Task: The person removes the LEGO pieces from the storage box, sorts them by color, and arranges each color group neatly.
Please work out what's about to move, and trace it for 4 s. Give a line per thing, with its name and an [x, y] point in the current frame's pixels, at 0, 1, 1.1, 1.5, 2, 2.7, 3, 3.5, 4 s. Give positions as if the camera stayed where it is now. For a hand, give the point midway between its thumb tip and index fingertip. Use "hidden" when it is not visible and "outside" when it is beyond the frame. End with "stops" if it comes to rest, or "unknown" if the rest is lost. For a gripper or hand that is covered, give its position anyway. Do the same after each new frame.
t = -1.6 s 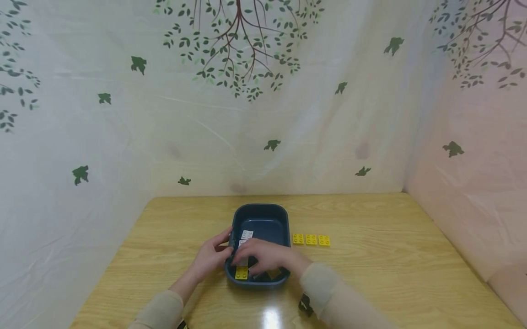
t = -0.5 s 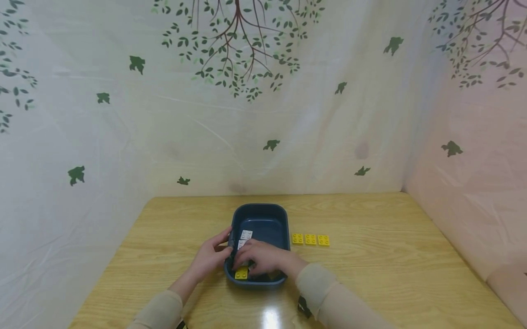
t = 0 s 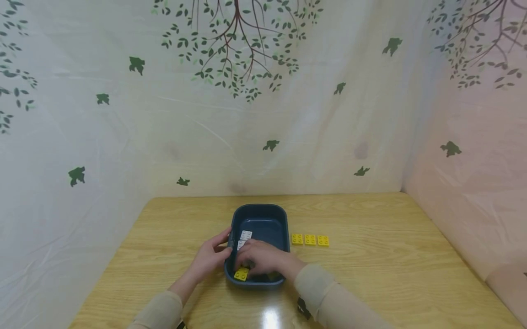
yellow square LEGO brick: [241, 273] [250, 259] [254, 256] [272, 248] [299, 244] [326, 241] [333, 240] [339, 238] [339, 238]
right hand: [242, 273] [249, 258] [253, 256] [271, 248] [298, 245] [326, 241] [334, 240] [340, 239] [338, 238]

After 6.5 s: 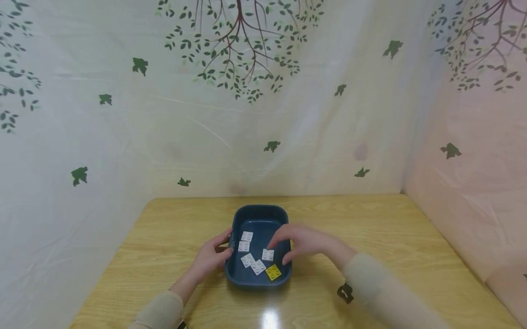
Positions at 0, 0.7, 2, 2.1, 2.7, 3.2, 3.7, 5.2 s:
yellow square LEGO brick: [273, 272] [272, 272] [259, 275] [259, 275] [258, 276] [259, 267] [267, 257] [320, 247]
right hand: [277, 256] [271, 271] [257, 275] [257, 276] [257, 277] [259, 268] [267, 258] [320, 248]

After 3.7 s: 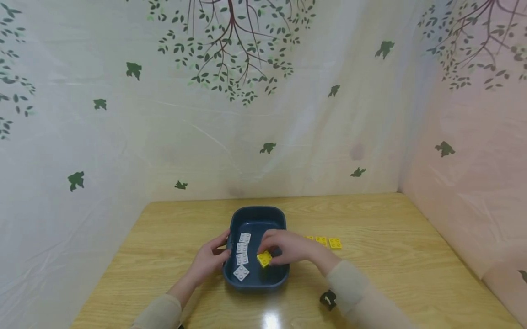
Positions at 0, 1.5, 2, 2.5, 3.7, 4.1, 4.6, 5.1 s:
yellow square LEGO brick: [264, 259] [317, 248] [335, 245] [347, 243] stops
right hand: [264, 259] [318, 249] [335, 246] [347, 243] [349, 243] [348, 244] [348, 243] [346, 235]

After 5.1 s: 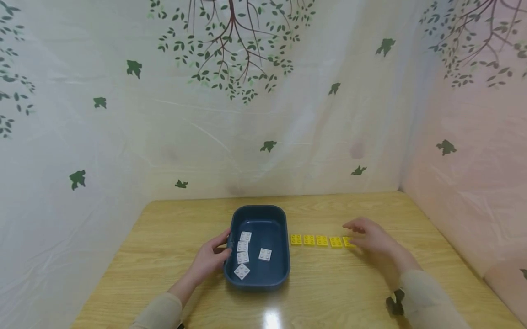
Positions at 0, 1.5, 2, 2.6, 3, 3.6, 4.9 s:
white square LEGO brick: [241, 271] [241, 271] [241, 271] [242, 273] [244, 275] [244, 275] [273, 251]
right hand: [346, 234] [250, 259] [243, 268] [243, 274] [243, 274] [243, 274] [271, 252]

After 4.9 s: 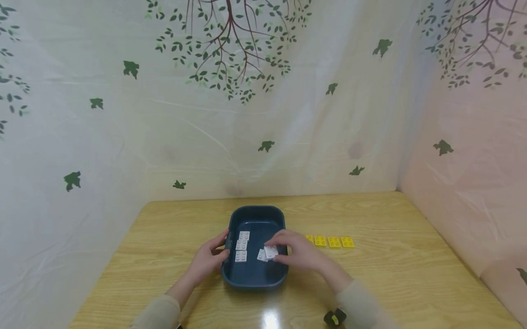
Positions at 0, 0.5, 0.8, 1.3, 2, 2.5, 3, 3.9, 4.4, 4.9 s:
white square LEGO brick: [271, 251] [292, 247] [299, 247] [299, 253] [295, 256] stops
right hand: [270, 252] [290, 247] [297, 248] [298, 252] [295, 257] [295, 259] [294, 259] [289, 241] [267, 243] [247, 247]

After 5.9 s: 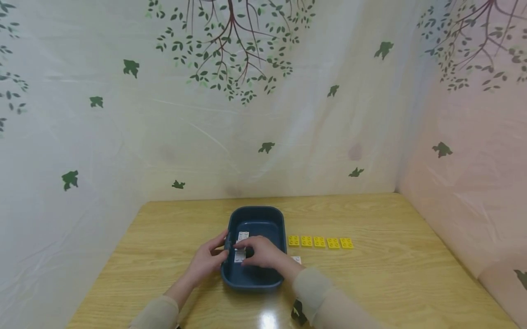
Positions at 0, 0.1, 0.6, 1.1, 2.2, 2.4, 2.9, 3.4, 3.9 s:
white square LEGO brick: [240, 257] [240, 257] [240, 258] [240, 260] [239, 259] [240, 256] [254, 250] [280, 248] [301, 249]
right hand: [238, 256] [238, 256] [239, 258] [240, 261] [240, 259] [239, 256] [254, 250] [280, 248] [301, 249]

